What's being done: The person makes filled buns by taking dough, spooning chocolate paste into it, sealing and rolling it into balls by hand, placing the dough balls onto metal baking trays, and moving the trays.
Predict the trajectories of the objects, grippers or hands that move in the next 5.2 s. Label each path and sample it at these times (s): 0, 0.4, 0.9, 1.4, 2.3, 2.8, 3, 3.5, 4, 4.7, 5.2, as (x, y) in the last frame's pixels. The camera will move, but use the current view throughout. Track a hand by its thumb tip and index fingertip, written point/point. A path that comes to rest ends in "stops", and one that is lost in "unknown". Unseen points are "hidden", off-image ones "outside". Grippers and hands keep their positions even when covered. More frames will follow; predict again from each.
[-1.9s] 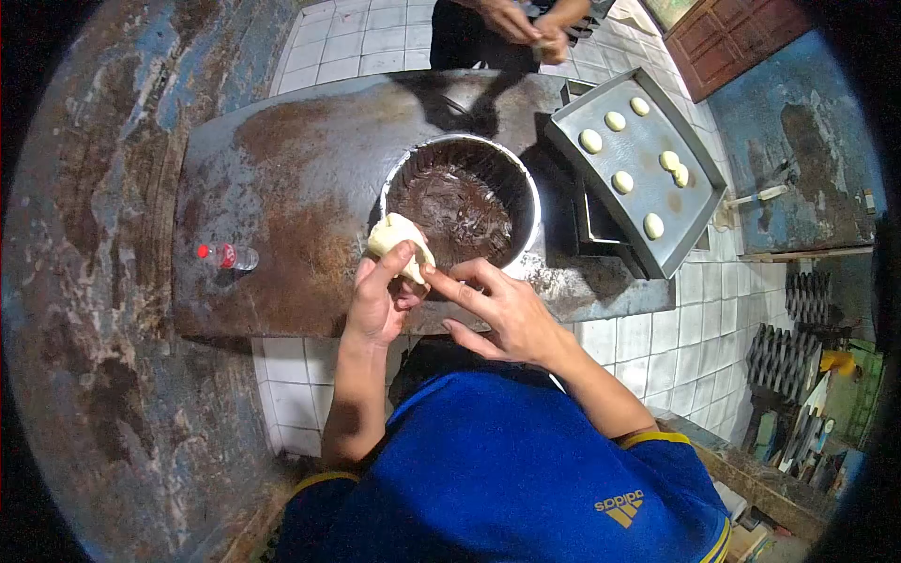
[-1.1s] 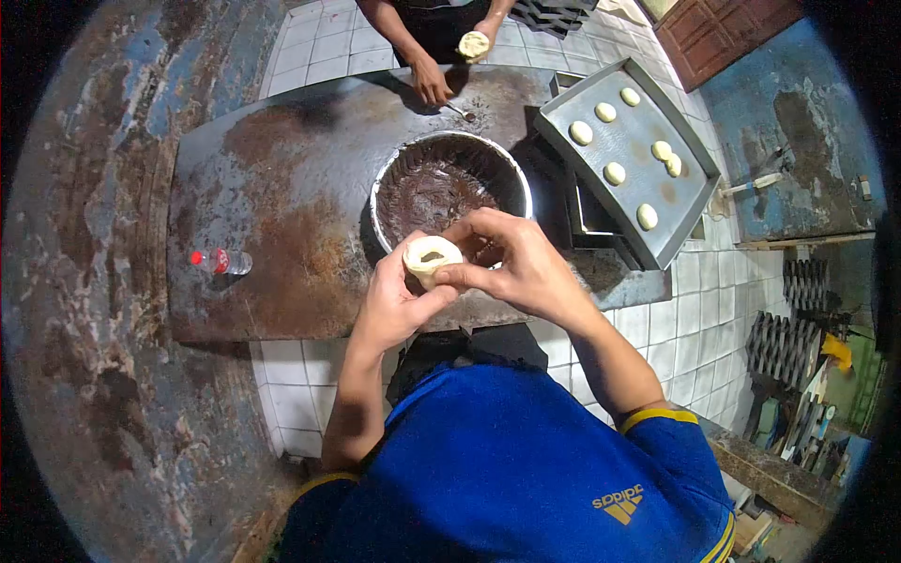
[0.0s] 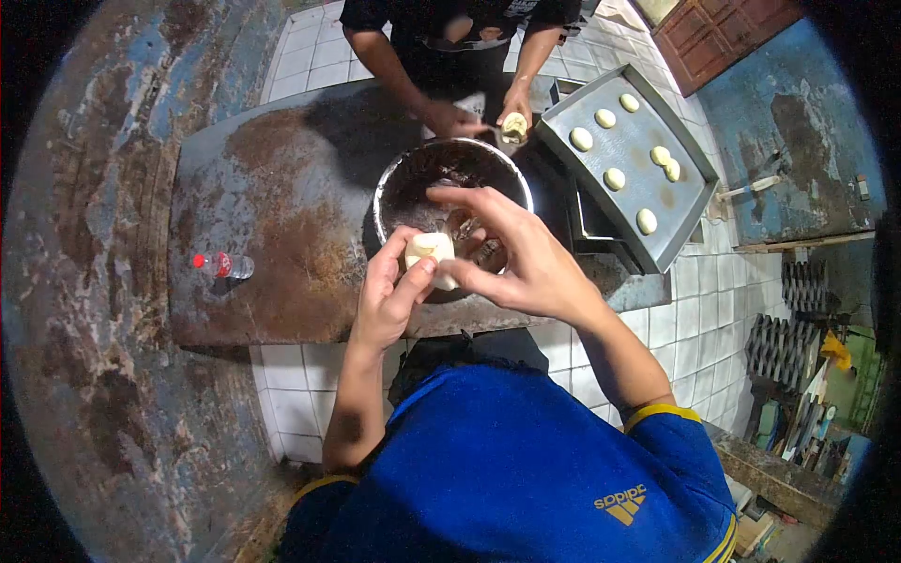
pale dough ball: (429, 256) (427, 257) (428, 261) (420, 259) (596, 193) (657, 191) (689, 202) (670, 193) stops
pale dough ball: (672, 170) (672, 170) (672, 170) (672, 170) (672, 170) (672, 170) (672, 170) (672, 170) (672, 170) (669, 165) (644, 169)
left hand: (433, 257)/(435, 244) (440, 260)/(436, 233) (425, 253)/(440, 238) (425, 244)/(428, 228) (677, 200)/(657, 135) (679, 188)/(679, 158) (702, 203)/(695, 172) (679, 196)/(675, 158) (686, 209)/(687, 183) (684, 169)/(682, 165) (651, 136)/(656, 161)
right hand: (450, 254)/(439, 208) (452, 265)/(441, 215) (455, 264)/(449, 244) (440, 294)/(431, 229) (622, 190)/(609, 165) (714, 208)/(708, 180) (715, 202)/(713, 174) (680, 195)/(681, 175) (734, 184)/(724, 180) (674, 167)/(681, 168) (657, 177)/(652, 166)

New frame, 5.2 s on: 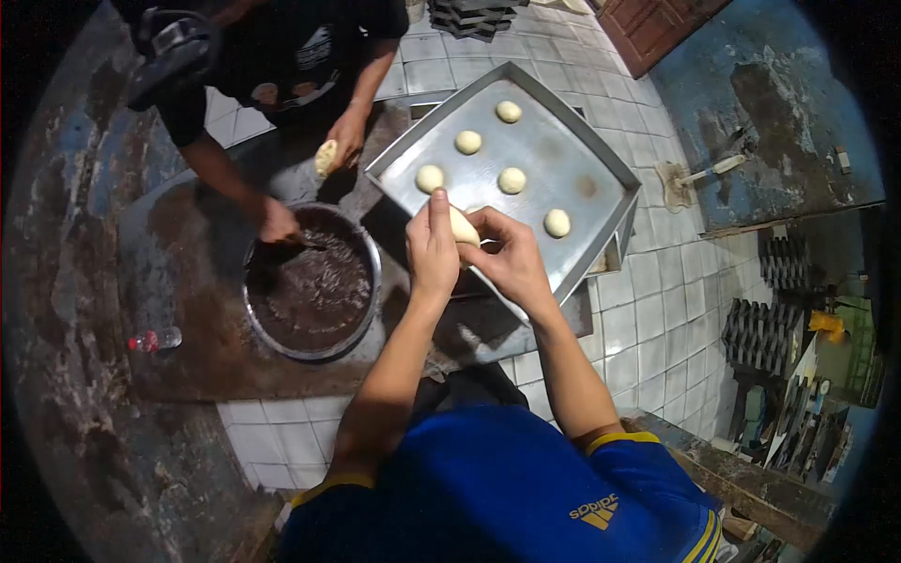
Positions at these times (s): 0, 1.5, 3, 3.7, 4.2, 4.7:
pale dough ball: (462, 228) (235, 364) (265, 370) (299, 359) (292, 371) (299, 365)
metal spoon: hidden (314, 333) (238, 364) (368, 356) hidden hidden
left hand: (439, 194)/(465, 220) (236, 367)/(231, 357) (264, 373)/(253, 359) (294, 373)/(292, 356) (289, 407)/(294, 378) (269, 365)/(282, 347)
right hand: (457, 247)/(460, 228) (328, 339)/(325, 330) (263, 364)/(249, 357) (360, 375)/(361, 340) (280, 392)/(278, 372) (270, 402)/(243, 357)

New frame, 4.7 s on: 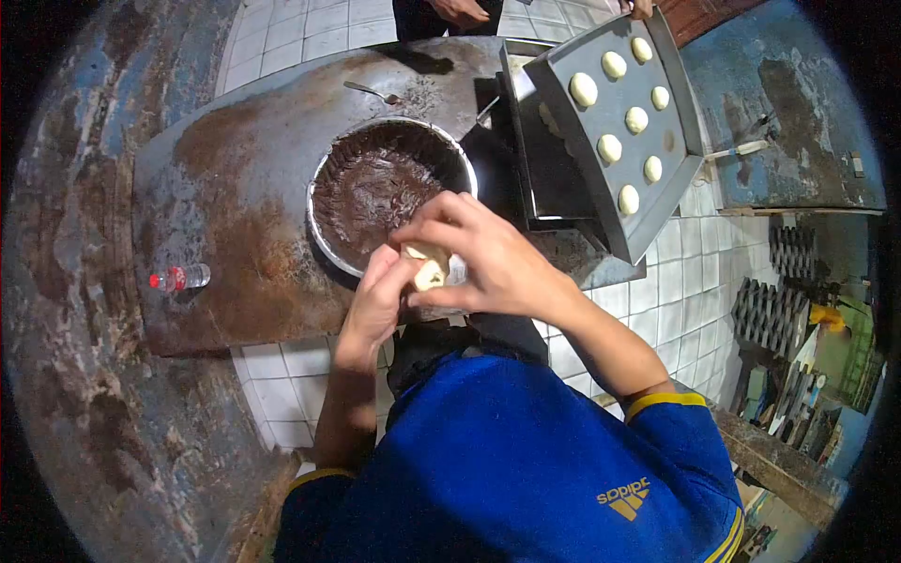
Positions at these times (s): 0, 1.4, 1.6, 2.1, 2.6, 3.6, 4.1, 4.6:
pale dough ball: (428, 267) (600, 202) (610, 192) (645, 162) (741, 155) stops
square metal baking tray: (624, 129) (624, 129) (624, 129) (624, 129) (619, 137) (726, 164) (669, 166) (631, 165)
left hand: (415, 255)/(426, 237) (770, 189)/(768, 152) (758, 180)/(750, 143) (713, 160)/(713, 129) (610, 184)/(580, 158) (728, 187)/(700, 171) (692, 231)/(681, 210) (690, 237)/(677, 224)
right hand: (427, 298)/(404, 234) (755, 193)/(747, 170) (737, 190)/(731, 171) (720, 154)/(716, 138) (674, 136)/(675, 126) (738, 238)/(736, 235) (686, 205)/(684, 198) (645, 205)/(640, 208)

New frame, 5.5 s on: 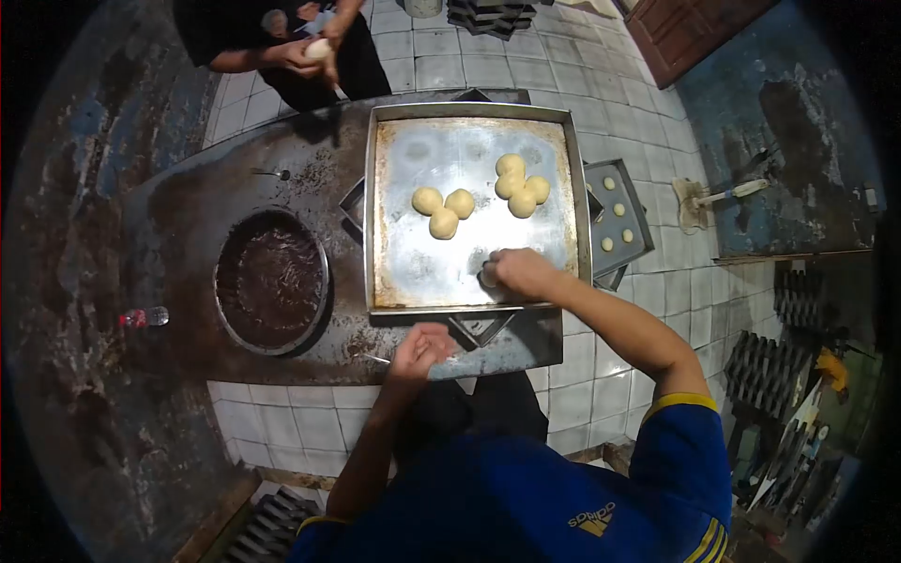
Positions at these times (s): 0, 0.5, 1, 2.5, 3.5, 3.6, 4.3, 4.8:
pale dough ball: (489, 276) (404, 349) (358, 422) (185, 372) (206, 383) (204, 384) (254, 385) (222, 398)
metal spoon: (374, 358) (374, 358) hidden (244, 253) (190, 389) (196, 395) (356, 357) hidden
left hand: (439, 349)/(446, 336) (357, 350)/(391, 357) (304, 427)/(327, 427) (176, 363)/(178, 360) (198, 396)/(185, 381) (199, 398)/(188, 387) (249, 409)/(251, 392) (213, 447)/(210, 406)
right hand: (502, 279)/(488, 266) (382, 383)/(390, 365) (335, 439)/(339, 445) (239, 262)/(245, 256) (214, 404)/(184, 395) (231, 412)/(190, 406) (346, 375)/(352, 349) (207, 436)/(202, 411)

